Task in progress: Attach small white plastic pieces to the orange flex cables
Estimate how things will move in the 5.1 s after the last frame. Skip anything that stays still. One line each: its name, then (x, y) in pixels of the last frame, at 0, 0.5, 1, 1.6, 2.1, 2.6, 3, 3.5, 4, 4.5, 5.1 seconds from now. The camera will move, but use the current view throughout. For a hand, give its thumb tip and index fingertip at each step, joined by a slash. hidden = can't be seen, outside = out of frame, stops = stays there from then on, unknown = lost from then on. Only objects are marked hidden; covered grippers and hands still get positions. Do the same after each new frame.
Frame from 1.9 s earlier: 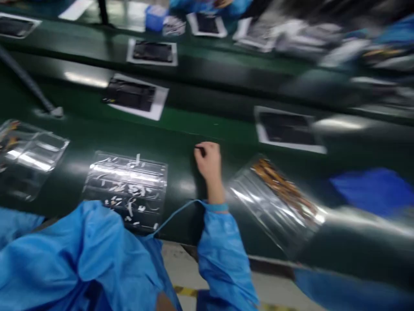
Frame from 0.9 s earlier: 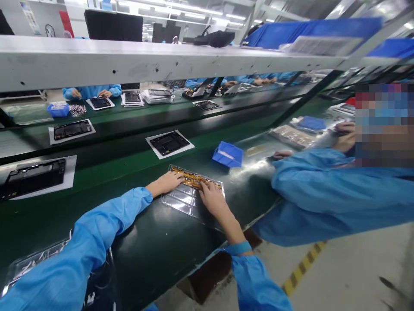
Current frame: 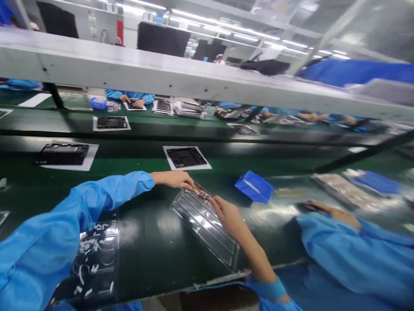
bunch of orange flex cables: (201, 193) (96, 193) (91, 189) stops
single flex cable with white backing: hidden hidden hidden hidden (96, 206) (83, 222) (77, 224) (73, 225) (73, 225) (68, 237) (71, 236)
left hand: (191, 189)/(192, 191) (87, 191)/(91, 192) (94, 195)/(98, 193) (96, 197)/(101, 196) (92, 207)/(96, 204) (79, 223)/(83, 214) (69, 225)/(71, 224) (67, 226)/(71, 227) (69, 226)/(73, 224) (65, 236)/(68, 235) (62, 238)/(71, 227)
right hand: (207, 199)/(208, 208) (104, 189)/(112, 194) (105, 192)/(105, 193) (104, 192)/(106, 193) (95, 210)/(98, 207) (86, 227)/(87, 226) (82, 226)/(81, 229) (75, 230)/(72, 227) (75, 230)/(71, 228) (69, 239)/(66, 242) (68, 243)/(76, 243)

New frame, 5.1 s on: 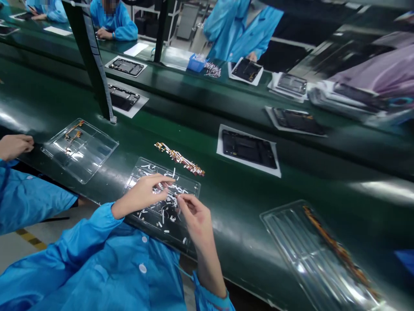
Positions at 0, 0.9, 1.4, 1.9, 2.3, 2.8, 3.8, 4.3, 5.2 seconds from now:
single flex cable with white backing: (175, 192) (171, 200) (166, 197) (160, 198) (166, 200) (166, 200) (172, 205) (170, 196) (166, 184)
left hand: (166, 189)/(175, 184) (170, 195)/(167, 196) (161, 191)/(167, 188) (152, 179)/(155, 180) (164, 200)/(167, 201) (153, 189)/(154, 191) (169, 203)/(169, 189) (162, 198)/(169, 182) (164, 183)/(161, 176)
right hand: (177, 197)/(176, 199) (172, 195)/(169, 195) (167, 200)/(166, 204) (160, 207)/(161, 206) (164, 203)/(162, 202) (172, 206)/(169, 205) (173, 209)/(170, 191) (171, 197)/(170, 196) (171, 190)/(168, 189)

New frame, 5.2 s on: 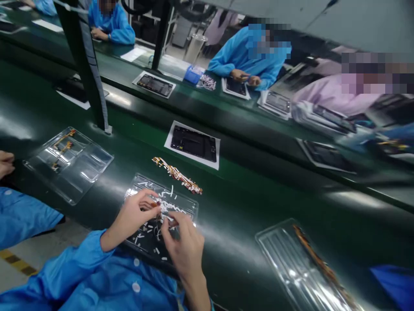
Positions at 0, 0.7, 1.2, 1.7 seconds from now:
single flex cable with white backing: (163, 210) (165, 222) stops
left hand: (161, 209)/(158, 199) (163, 217)/(161, 204) (164, 223)/(163, 206) (160, 224)/(163, 204)
right hand: (168, 218)/(166, 217) (173, 229)/(169, 231) (167, 230)/(163, 222) (171, 222)/(168, 223)

